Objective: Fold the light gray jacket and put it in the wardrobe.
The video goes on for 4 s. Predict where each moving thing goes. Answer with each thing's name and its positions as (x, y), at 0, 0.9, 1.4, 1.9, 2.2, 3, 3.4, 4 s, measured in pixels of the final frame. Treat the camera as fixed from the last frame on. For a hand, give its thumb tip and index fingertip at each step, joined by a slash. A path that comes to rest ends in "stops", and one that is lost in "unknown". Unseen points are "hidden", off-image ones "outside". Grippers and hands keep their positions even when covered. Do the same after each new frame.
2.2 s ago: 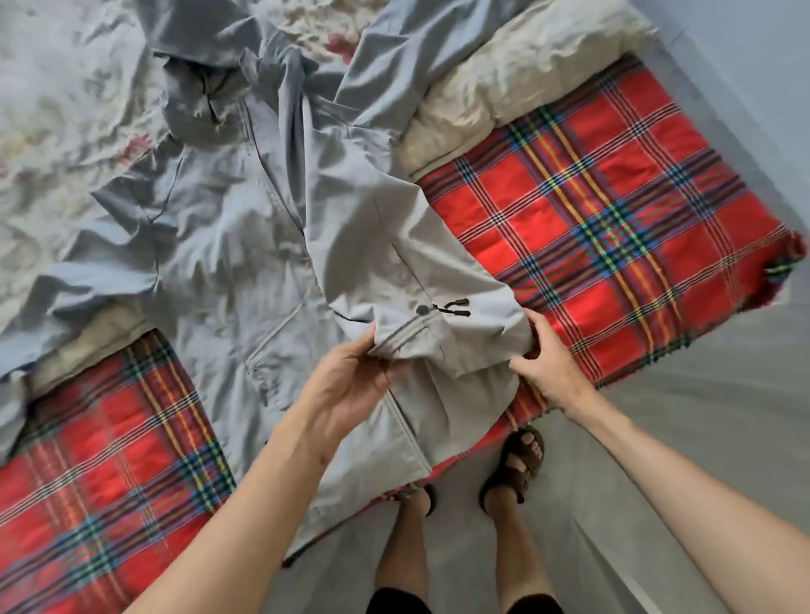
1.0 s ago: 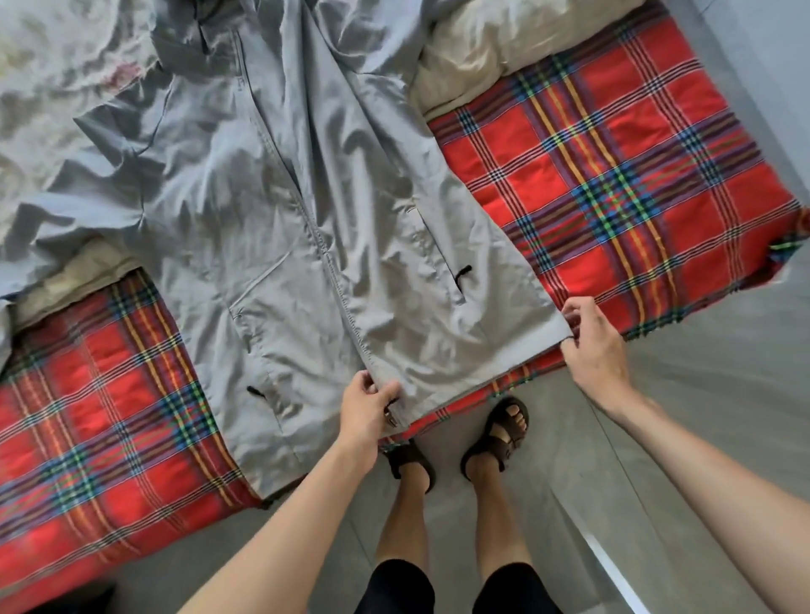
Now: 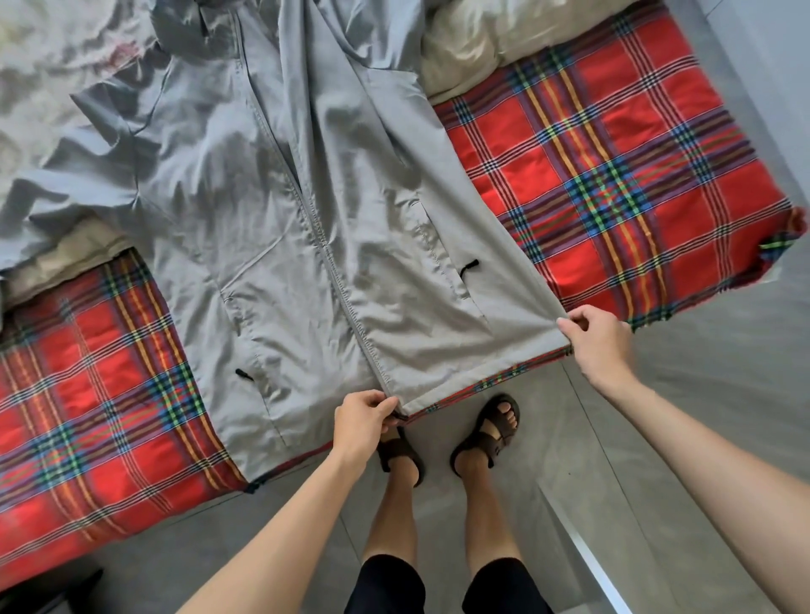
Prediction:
light gray hooded jacket: (297, 187) (298, 182) (291, 178) (287, 154) (286, 153) (296, 175) (286, 170) (292, 179)
left hand: (393, 399)/(399, 405) (322, 219)/(323, 235) (292, 111)/(283, 124) (229, 24)/(229, 43) (232, 19)/(233, 39) (265, 88)/(243, 81) (264, 127)/(263, 111) (329, 134)/(293, 112)
right hand: (559, 317)/(564, 323) (460, 169)/(463, 188) (409, 30)/(402, 31) outside outside (228, 6)/outside outside (480, 144)/(484, 144)

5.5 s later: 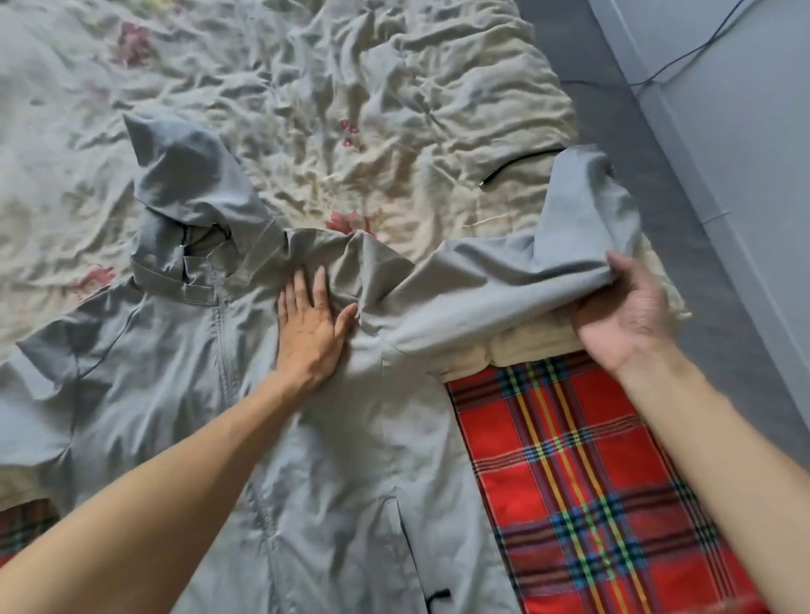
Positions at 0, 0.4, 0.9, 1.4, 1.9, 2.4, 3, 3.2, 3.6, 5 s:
light gray hooded jacket: (247, 449) (243, 458) (238, 456) (254, 461) (287, 433) (273, 438) (254, 462) (259, 449) (253, 461) (253, 461)
left hand: (349, 303)/(317, 268) (388, 387)/(357, 327) (128, 436)/(190, 413) (112, 506)/(161, 492) (163, 580)/(158, 574) outside (347, 258)/(332, 270) (360, 236)/(355, 245) (379, 287)/(364, 241) (369, 483)/(365, 437)
right hand: (596, 258)/(585, 238) (594, 247)/(568, 249) (310, 491)/(309, 451) (229, 441)/(226, 443) (314, 528)/(312, 517) (404, 378)/(397, 377) (397, 392)/(394, 388) (411, 387)/(404, 392) (356, 430)/(350, 380) outside

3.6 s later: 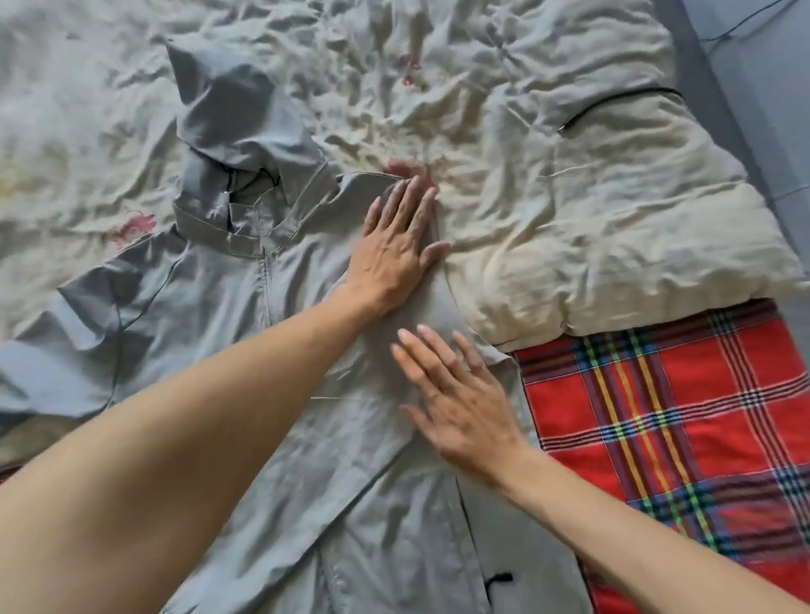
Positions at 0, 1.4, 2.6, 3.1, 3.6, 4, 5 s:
light gray hooded jacket: (297, 424) (297, 424) (294, 413) (229, 427) (162, 452) (92, 455) (36, 437)
left hand: (441, 243)/(425, 192) (427, 452)/(424, 403) outside/(14, 413) outside outside outside outside
right hand: (415, 395)/(411, 340) (527, 603)/(521, 597) (87, 379)/(76, 340) outside outside outside outside

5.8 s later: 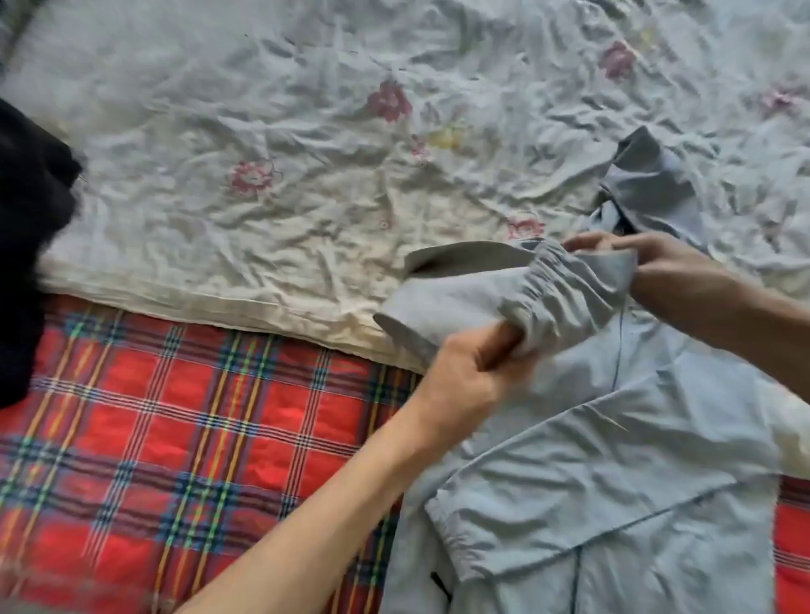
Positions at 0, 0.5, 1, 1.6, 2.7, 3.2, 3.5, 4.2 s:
light gray hooded jacket: (601, 411) (603, 452) (595, 453) (591, 456) (609, 450) (588, 445) stops
left hand: (532, 363)/(536, 361) (488, 398)/(480, 397) (487, 359)/(475, 361) (468, 391)/(463, 396) (459, 396)/(465, 385) (564, 494)/(567, 503) (571, 492)/(561, 491) (559, 473)/(537, 418)
right hand: (579, 289)/(575, 285) (680, 485)/(678, 504) (748, 572)/(749, 588) (644, 456)/(638, 438) (556, 310)/(555, 292) outside (747, 610)/(732, 607) (675, 578)/(710, 549)

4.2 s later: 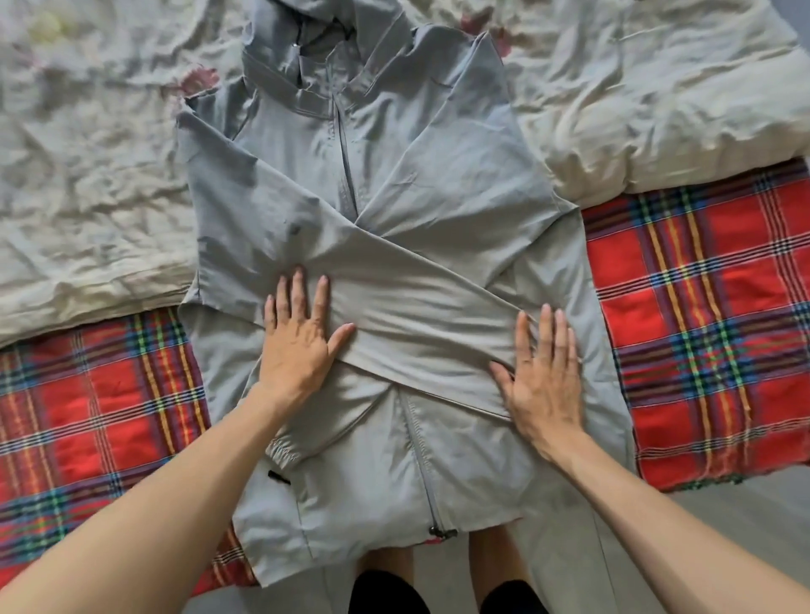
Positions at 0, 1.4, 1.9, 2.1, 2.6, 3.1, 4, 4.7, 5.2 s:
light gray hooded jacket: (377, 285) (365, 289) (355, 276) (366, 274) (366, 274) (376, 256) (359, 210) (355, 204) (370, 245)
left hand: (348, 324)/(317, 282) (200, 323)/(202, 292) (163, 299)/(167, 287) (200, 277)/(184, 239) (239, 236)/(220, 212) (351, 115)/(339, 122) outside outside outside
right hand: (496, 360)/(529, 316) (159, 118)/(184, 132) (163, 110)/(161, 93) (201, 175)/(189, 135) (401, 169)/(415, 133) (336, 65)/(336, 47) outside outside outside

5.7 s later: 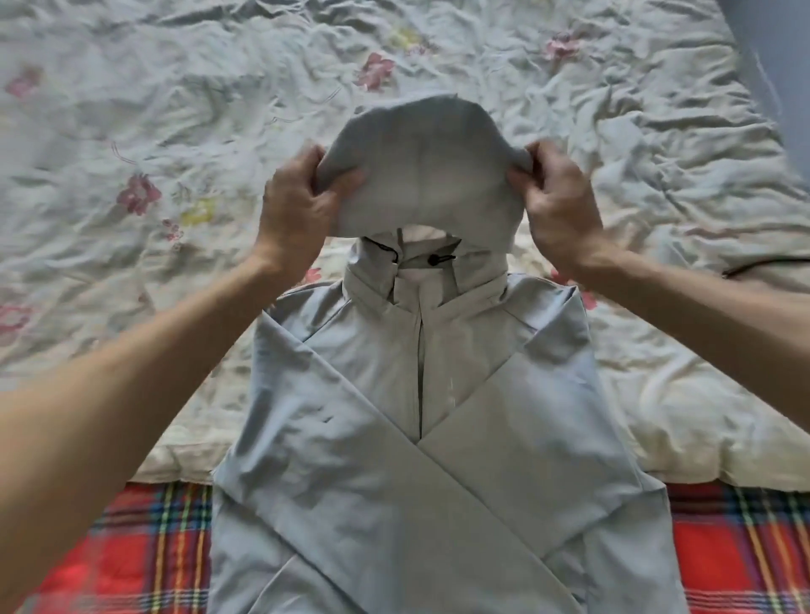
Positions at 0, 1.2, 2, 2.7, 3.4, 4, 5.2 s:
light gray hooded jacket: (424, 462) (432, 568) (438, 545) (438, 545) (432, 517) outside outside
left hand: (360, 187)/(331, 204) (360, 529)/(377, 502) (319, 474)/(311, 467) (352, 375)/(335, 330) (216, 341)/(207, 343) outside (391, 595)/(377, 529)
right hand: (522, 182)/(522, 187) (515, 542)/(496, 510) (569, 453)/(568, 450) (500, 385)/(506, 341) (620, 333)/(627, 321) outside (498, 584)/(506, 527)

